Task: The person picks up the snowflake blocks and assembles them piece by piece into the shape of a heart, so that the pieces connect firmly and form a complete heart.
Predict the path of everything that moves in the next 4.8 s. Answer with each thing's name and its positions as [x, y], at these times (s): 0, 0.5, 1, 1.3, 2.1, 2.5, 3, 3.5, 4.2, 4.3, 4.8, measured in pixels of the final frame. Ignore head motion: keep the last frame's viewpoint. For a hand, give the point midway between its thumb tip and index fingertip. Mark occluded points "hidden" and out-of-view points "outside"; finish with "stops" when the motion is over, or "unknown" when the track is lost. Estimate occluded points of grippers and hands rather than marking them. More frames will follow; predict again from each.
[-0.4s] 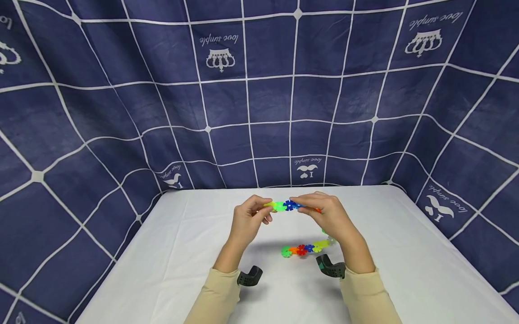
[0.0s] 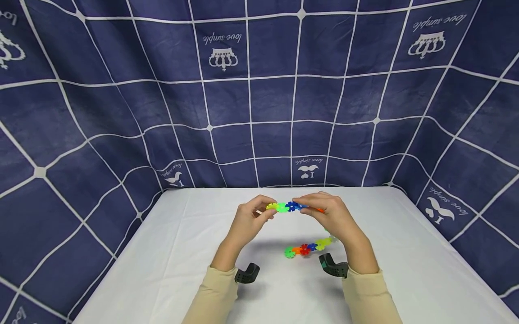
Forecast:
multicolored snowflake block chain: [315, 225] [308, 225] [307, 221] [304, 218] [295, 197] [291, 197] [287, 206] [283, 214] stops
left hand: [274, 209] [280, 215] [270, 207] [263, 203] [247, 196] [246, 202] [255, 226] [259, 243] [250, 245] [253, 249] [260, 259]
right hand: [295, 210] [288, 212] [304, 200] [307, 219] [307, 211] [307, 207] [304, 214] [300, 221] [315, 234] [315, 238] [307, 248]

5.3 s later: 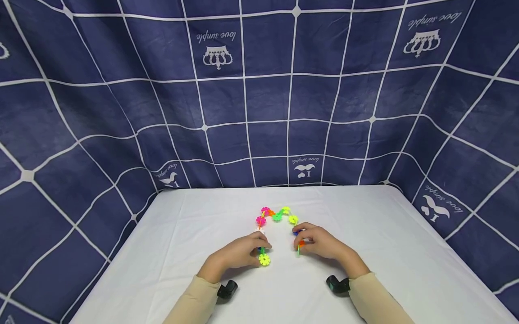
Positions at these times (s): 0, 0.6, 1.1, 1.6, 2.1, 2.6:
left hand: [262, 262] [265, 264] [271, 264] stops
right hand: [296, 253] [289, 252] [284, 252] [278, 252] stops

